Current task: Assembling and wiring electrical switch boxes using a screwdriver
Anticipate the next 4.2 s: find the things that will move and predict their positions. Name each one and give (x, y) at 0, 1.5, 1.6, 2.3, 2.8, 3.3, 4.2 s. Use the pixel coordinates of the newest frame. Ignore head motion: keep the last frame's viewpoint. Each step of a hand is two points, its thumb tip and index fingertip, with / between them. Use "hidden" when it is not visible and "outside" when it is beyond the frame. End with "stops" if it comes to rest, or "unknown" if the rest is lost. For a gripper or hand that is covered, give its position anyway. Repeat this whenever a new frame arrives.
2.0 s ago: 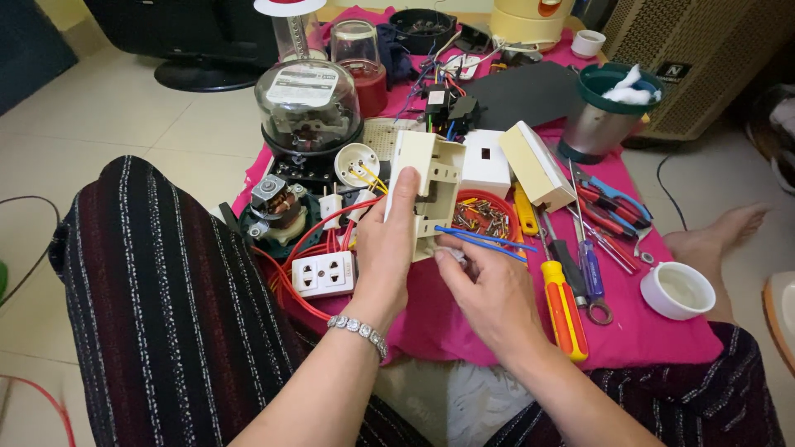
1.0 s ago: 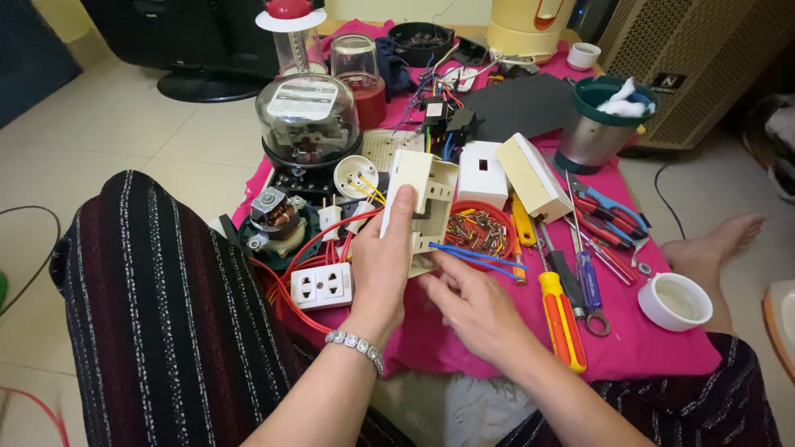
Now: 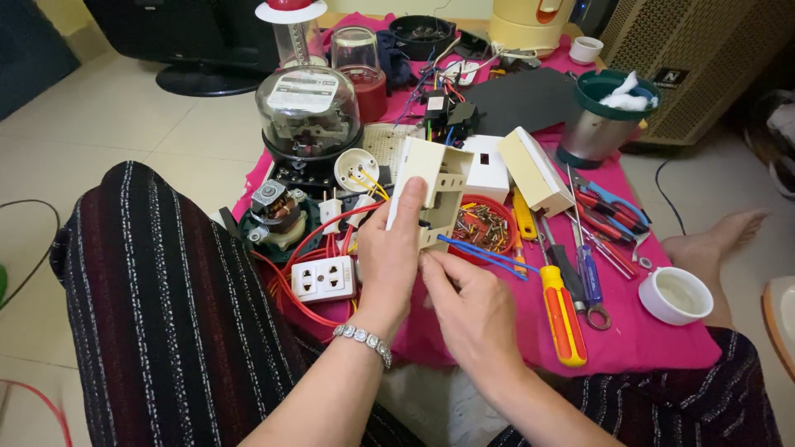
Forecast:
left hand: (412, 186)/(425, 217) (410, 182)/(421, 209) (408, 181)/(417, 208) (408, 180)/(409, 197) (415, 183)/(408, 191) (411, 181)/(409, 194) (448, 196)/(422, 188)

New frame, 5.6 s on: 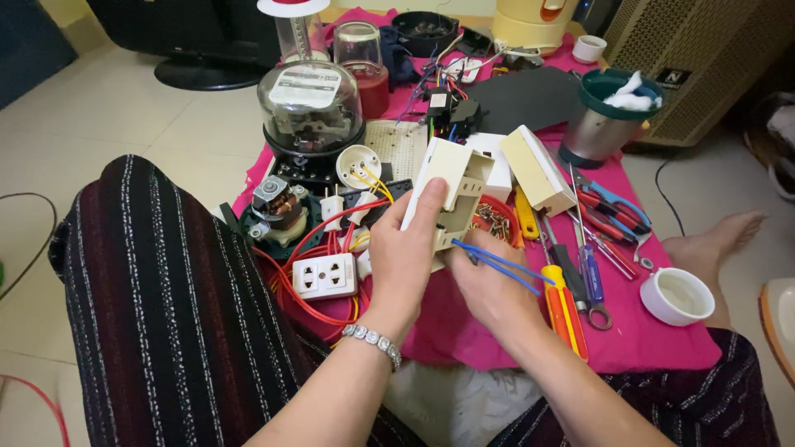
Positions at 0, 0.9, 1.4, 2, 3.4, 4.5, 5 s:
cream switch box with blue wires: (451, 199) (464, 208) (449, 211) (473, 204) (463, 196) (458, 198) (459, 203)
left hand: (446, 182)/(433, 188) (461, 193)/(446, 198) (440, 187)/(439, 205) (455, 181)/(455, 194) (411, 176)/(452, 207) (394, 177)/(450, 216) (399, 179)/(449, 219)
right hand: (452, 249)/(451, 254) (454, 261)/(461, 271) (457, 261)/(465, 276) (469, 263)/(477, 276) (495, 214)/(496, 199) (487, 220)/(494, 190) (488, 213)/(495, 205)

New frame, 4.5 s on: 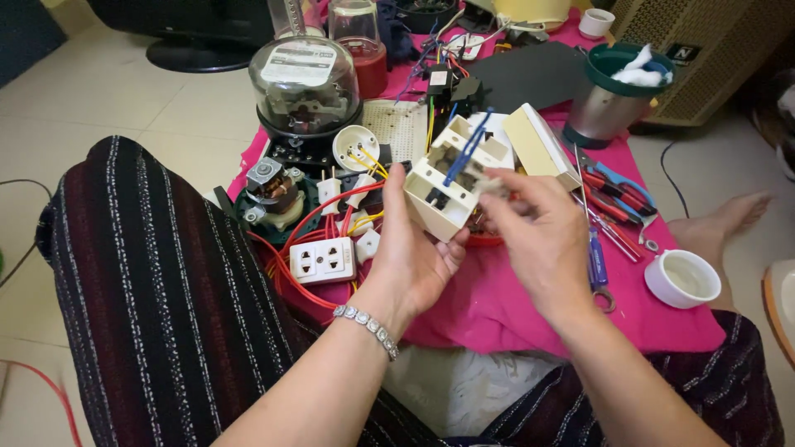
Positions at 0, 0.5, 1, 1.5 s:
small cotton wad: (489, 187) (485, 191) (511, 163) (453, 201)
left hand: (390, 155)/(448, 197) (395, 158)/(447, 200) (397, 160)/(455, 204) (405, 192)/(437, 192)
right hand: (487, 201)/(494, 169) (488, 193)/(495, 184) (506, 175)/(515, 166) (456, 218)/(457, 198)

